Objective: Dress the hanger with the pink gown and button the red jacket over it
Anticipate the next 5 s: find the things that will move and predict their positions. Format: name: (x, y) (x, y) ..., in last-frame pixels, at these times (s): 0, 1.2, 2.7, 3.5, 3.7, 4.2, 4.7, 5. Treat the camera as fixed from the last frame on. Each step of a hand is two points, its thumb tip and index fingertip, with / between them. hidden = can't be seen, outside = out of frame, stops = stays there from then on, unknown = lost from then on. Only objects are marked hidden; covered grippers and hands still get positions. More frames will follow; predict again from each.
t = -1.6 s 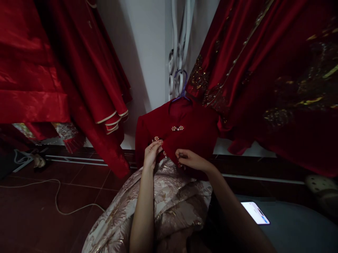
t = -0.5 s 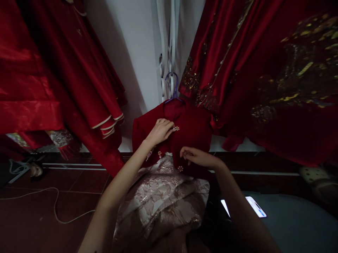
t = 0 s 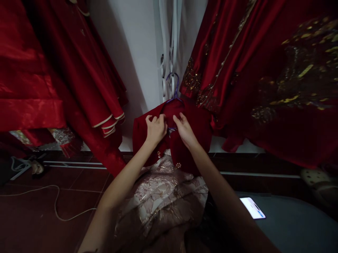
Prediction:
red jacket with floral clasps: (172, 135) (146, 150) stops
pink brocade gown: (163, 197) (167, 186) (167, 189) (168, 190) (167, 188) (167, 188) stops
left hand: (165, 123)/(166, 118) (139, 136)/(139, 131) (181, 144)/(179, 142) (184, 140)/(183, 141) (150, 126)/(154, 126) (133, 129)/(136, 131) (143, 120)/(145, 120) (139, 117)/(144, 123)
right hand: (175, 117)/(180, 113) (208, 114)/(212, 117) (230, 124)/(229, 124) (206, 110)/(203, 110) (207, 111)/(206, 114) (207, 109)/(210, 113) (206, 110)/(209, 115) (204, 110)/(208, 115)

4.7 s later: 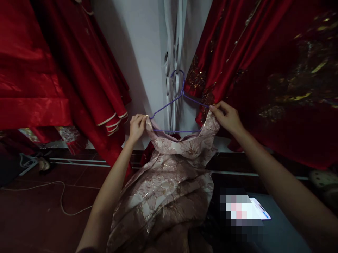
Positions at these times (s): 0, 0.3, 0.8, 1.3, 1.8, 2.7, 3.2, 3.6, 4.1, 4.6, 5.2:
red jacket with floral clasps: (148, 151) (148, 151) (144, 150) (144, 138) (149, 135) (162, 129) (176, 127) (178, 132) stops
pink brocade gown: (169, 188) (169, 188) (169, 186) (170, 188) (161, 198) stops
left hand: (146, 119)/(149, 119) (143, 116)/(148, 122) (140, 144)/(139, 148) (153, 105)/(151, 106) (161, 105)/(162, 104) (159, 107)/(159, 111) unknown
right hand: (211, 109)/(214, 114) (209, 109)/(213, 114) (210, 110)/(213, 114) (205, 115)/(208, 119) unknown

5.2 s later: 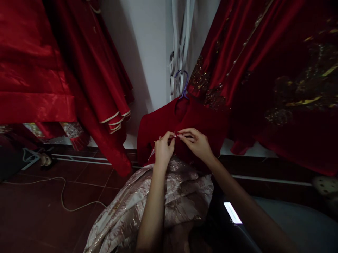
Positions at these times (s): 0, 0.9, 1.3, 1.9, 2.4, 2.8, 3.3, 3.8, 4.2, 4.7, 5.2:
left hand: (175, 139)/(177, 137) (180, 139)/(181, 138) (181, 136)/(182, 136) (182, 132)/(182, 133) (171, 151)/(172, 137) (170, 145)/(169, 139) (166, 158)/(172, 141) (186, 160)/(192, 151) (179, 161)/(184, 159) (161, 146)/(159, 139) (161, 145)/(160, 140)
right hand: (181, 136)/(180, 132) (184, 138)/(182, 128) (185, 135)/(183, 126) (185, 132)/(182, 125) (180, 146)/(185, 136) (180, 152)/(182, 140) (190, 157)/(189, 150) (182, 150)/(188, 144) (175, 153)/(174, 146) (176, 149)/(173, 145) (177, 147)/(173, 143)

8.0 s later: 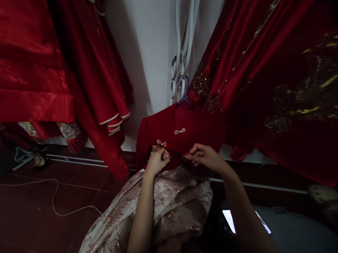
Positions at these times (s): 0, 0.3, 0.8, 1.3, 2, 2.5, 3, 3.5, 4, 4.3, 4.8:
right hand: (187, 158)/(191, 156) (177, 160)/(180, 159) (173, 158)/(176, 157) (174, 157)/(177, 156) (174, 157)/(175, 155) (174, 157)/(174, 155) (175, 166)/(174, 155) (182, 165)/(177, 158) (175, 162)/(174, 158) (174, 161)/(175, 158) (177, 159)/(177, 157)

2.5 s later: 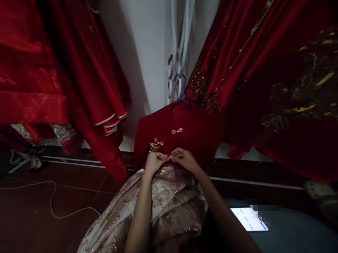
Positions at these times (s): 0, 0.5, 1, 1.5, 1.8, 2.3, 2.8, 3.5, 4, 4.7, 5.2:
left hand: (169, 160)/(169, 159) (164, 163)/(165, 161) (168, 164)/(167, 159) (170, 162)/(167, 160) (171, 161)/(168, 160) (173, 159)/(168, 153) (159, 145)/(160, 144) (160, 147)/(160, 145) (162, 143)/(165, 142) (179, 134)/(181, 133) (178, 130)/(179, 129)
right hand: (172, 157)/(172, 155) (173, 166)/(171, 155) (180, 165)/(175, 158) (173, 162)/(172, 158) (172, 161)/(172, 158) (175, 159)/(175, 157) (183, 170)/(179, 167) (181, 171)/(177, 168) (179, 174)/(176, 170) (183, 167)/(180, 166) (180, 121)/(184, 117)

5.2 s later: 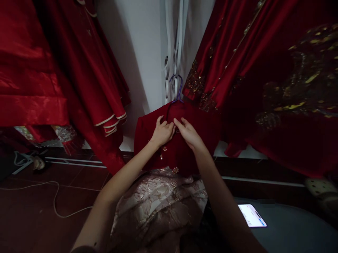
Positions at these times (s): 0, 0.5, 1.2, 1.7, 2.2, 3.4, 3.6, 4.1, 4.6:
red jacket with floral clasps: (176, 136) (177, 122) (143, 155) stops
pink brocade gown: (161, 202) (161, 202) (163, 184) (164, 186) (166, 189) (162, 192) (162, 192) (164, 194) (165, 191)
left hand: (175, 129)/(176, 128) (145, 120)/(144, 113) (140, 146)/(140, 137) (150, 119)/(152, 121) (139, 120)/(142, 125) (178, 145)/(176, 146) (179, 145)/(176, 146) (183, 142)/(181, 143) (186, 141)/(187, 143)
right hand: (176, 120)/(180, 116) (199, 119)/(205, 121) (209, 118)/(207, 120) (209, 118)/(207, 119) (212, 116)/(210, 118) unknown

